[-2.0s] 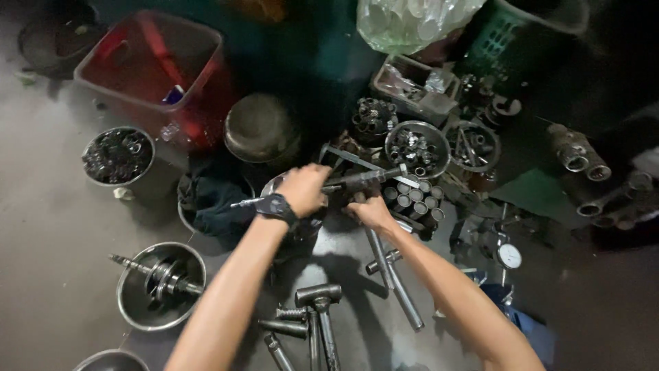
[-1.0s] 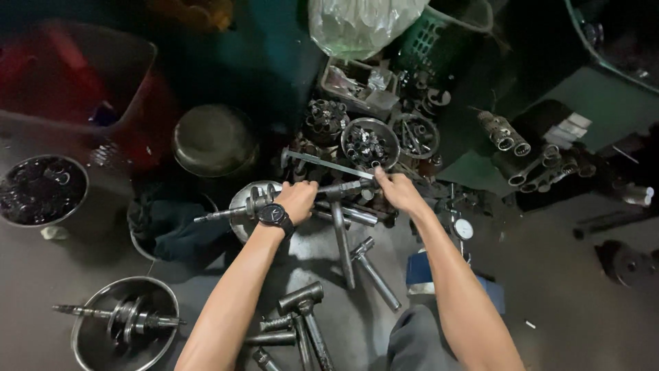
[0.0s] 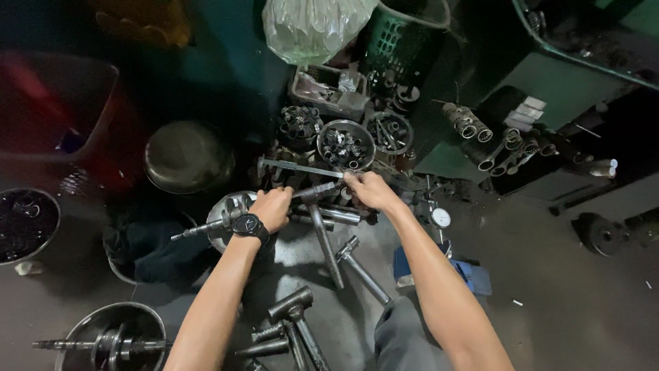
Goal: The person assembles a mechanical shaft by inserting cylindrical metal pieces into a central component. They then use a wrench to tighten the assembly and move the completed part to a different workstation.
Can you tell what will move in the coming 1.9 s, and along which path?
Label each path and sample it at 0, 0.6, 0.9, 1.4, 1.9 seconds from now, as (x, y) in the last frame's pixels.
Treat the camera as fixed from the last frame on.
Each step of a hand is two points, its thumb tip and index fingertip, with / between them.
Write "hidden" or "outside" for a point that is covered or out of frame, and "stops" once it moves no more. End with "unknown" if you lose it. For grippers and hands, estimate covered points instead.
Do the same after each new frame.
steel crankshaft: (233, 215) (237, 216) (236, 217) (247, 218) (240, 222)
left hand: (283, 214)/(285, 199) (285, 212)/(287, 200) (286, 214)/(288, 199) (326, 200)/(321, 192) (324, 190)/(322, 185)
right hand: (346, 179)/(354, 191) (347, 194)/(342, 173) (348, 191)/(343, 175) (348, 193)/(345, 177) (345, 200)/(340, 181)

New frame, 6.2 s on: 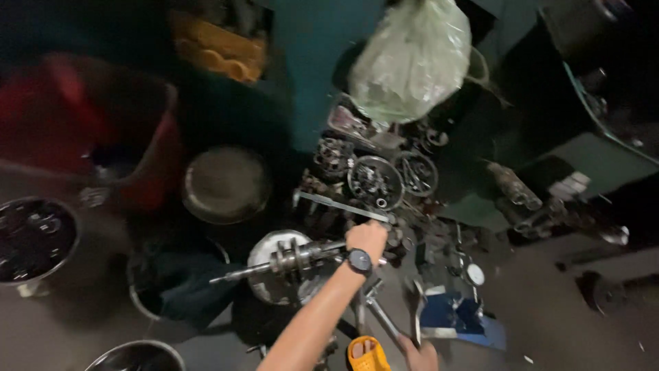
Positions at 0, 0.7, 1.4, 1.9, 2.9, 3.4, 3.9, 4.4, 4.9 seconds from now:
steel crankshaft: (288, 260) (282, 265) (283, 268) (282, 268) (284, 266) (285, 266) (282, 263) (280, 271) (283, 269)
long steel wrench: (418, 314) (396, 277) (402, 262) (400, 261) (396, 251) (396, 249) (397, 248) (400, 265) (425, 283)
right hand: (401, 350)/(408, 361) (387, 295)/(388, 307) (397, 267)/(400, 266) (396, 270)/(405, 250) (390, 259)/(399, 254) (390, 257)/(401, 252) (391, 256)/(401, 251) (396, 275)/(404, 264) (443, 325)/(442, 292)

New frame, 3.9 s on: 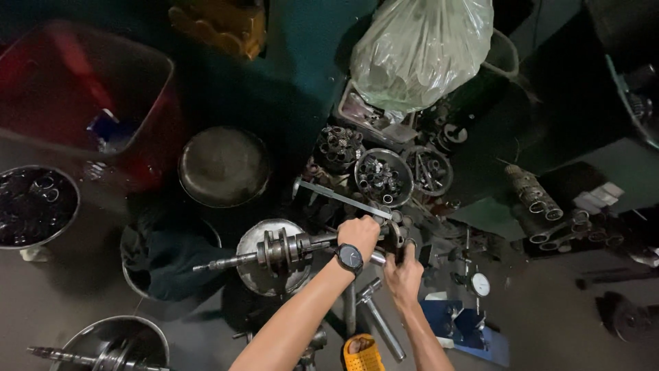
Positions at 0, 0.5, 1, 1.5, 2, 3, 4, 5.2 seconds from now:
steel crankshaft: (277, 250) (274, 259) (277, 257) (280, 254) (277, 257) (278, 255) (278, 260) (276, 267)
long steel wrench: (398, 245) (399, 264) (424, 284) (418, 286) (443, 299) (391, 255) (403, 260) (365, 282)
left hand: (367, 233)/(366, 235) (365, 233)/(362, 233) (365, 227)/(362, 229) (375, 240)/(370, 236) (369, 231)/(368, 230) (370, 232)/(369, 233) (380, 232)/(379, 237) (366, 228)/(365, 235)
right hand: (391, 252)/(402, 248) (394, 274)/(403, 262) (439, 331)/(442, 295) (429, 273)/(418, 280) (419, 277)/(422, 285) (384, 263)/(387, 274) (396, 271)/(395, 286) (463, 284)/(475, 251)

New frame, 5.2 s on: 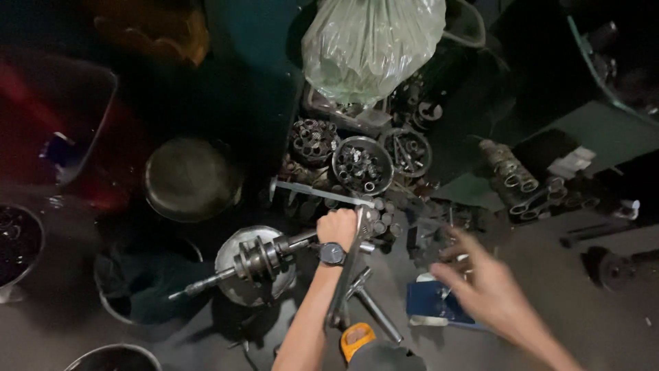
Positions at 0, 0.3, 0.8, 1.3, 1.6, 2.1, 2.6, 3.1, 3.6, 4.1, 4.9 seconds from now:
steel crankshaft: (257, 260) (256, 257) (253, 261) (258, 252) (257, 250) (259, 249) (259, 251) (259, 251) (260, 252) (257, 249) (262, 243)
T-shaped steel puller tool: (327, 235) (329, 235) (325, 239) (330, 233) (332, 227) (332, 228) (332, 230) (331, 229) (332, 229) (332, 225) (335, 222)
long steel wrench: (348, 268) (347, 271) (346, 270) (405, 266) (437, 279) (387, 240) (381, 232) (376, 232) (376, 229) (378, 222) (401, 266)
right hand: (437, 263)/(449, 230) (376, 230)/(369, 245) (351, 271)/(364, 261) (396, 255)/(383, 258) (423, 291)/(425, 282) (384, 249)/(384, 244) (378, 241)/(383, 237) (373, 239)/(382, 238) (377, 249)/(392, 231) (384, 240)/(393, 222) (409, 297)/(412, 281)

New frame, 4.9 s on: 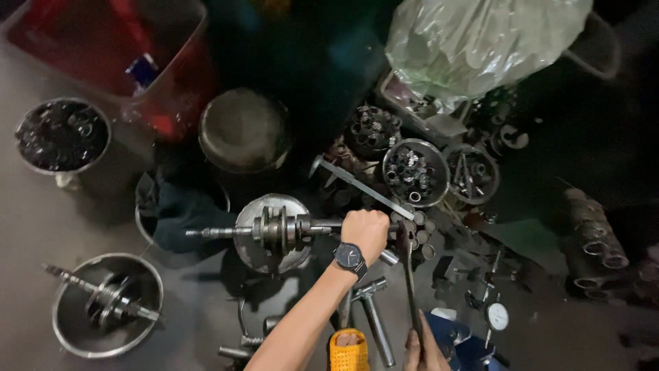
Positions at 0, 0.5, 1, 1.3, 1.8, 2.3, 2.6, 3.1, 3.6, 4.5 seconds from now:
steel crankshaft: (276, 229) (277, 229) (272, 227) (277, 228) (283, 238) (268, 234) (269, 222) (268, 226) (274, 228) (262, 220)
T-shaped steel puller tool: (355, 229) (356, 229) (355, 234) (354, 243) (363, 248) (352, 237) (347, 242) (350, 249) (356, 233) (340, 245)
long steel wrench: (413, 294) (420, 269) (429, 235) (436, 209) (423, 284) (411, 305) (421, 210) (410, 275) (421, 300) (394, 252)
left hand: (378, 227)/(377, 228) (381, 229)/(379, 230) (381, 240)/(379, 240) (385, 260)/(380, 257) (389, 248)/(388, 251) (377, 243)/(375, 243) (369, 257)/(369, 255) (380, 255)/(378, 253) (379, 233)/(379, 233) (365, 259)/(366, 258)

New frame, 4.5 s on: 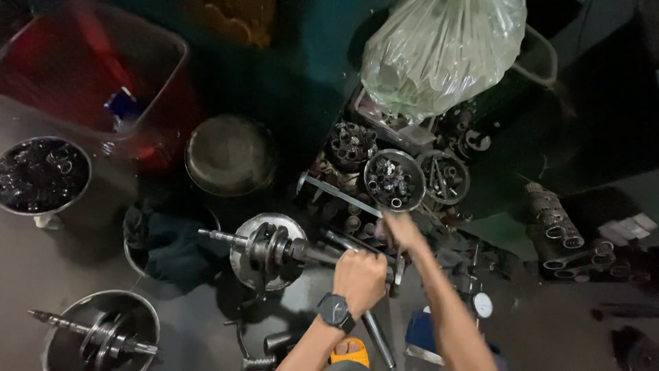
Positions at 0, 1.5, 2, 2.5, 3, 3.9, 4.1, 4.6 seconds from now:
steel crankshaft: (270, 247) (279, 245) (281, 244) (284, 243) (282, 244) (281, 242) (291, 248) (291, 248)
T-shaped steel puller tool: (348, 264) (358, 243) (359, 238) (359, 237) (360, 240) (360, 240) (354, 247) (383, 240)
long steel wrench: (396, 263) (412, 283) hidden hidden hidden hidden hidden hidden
left hand: (373, 275)/(375, 273) (381, 238)/(379, 230) (382, 234)/(378, 227) (388, 234)/(382, 227) (384, 239)/(379, 225) (385, 238)/(380, 224) (390, 257)/(394, 222) (383, 344)/(377, 317)
right hand: (387, 218)/(384, 232) (403, 312)/(409, 300) unknown

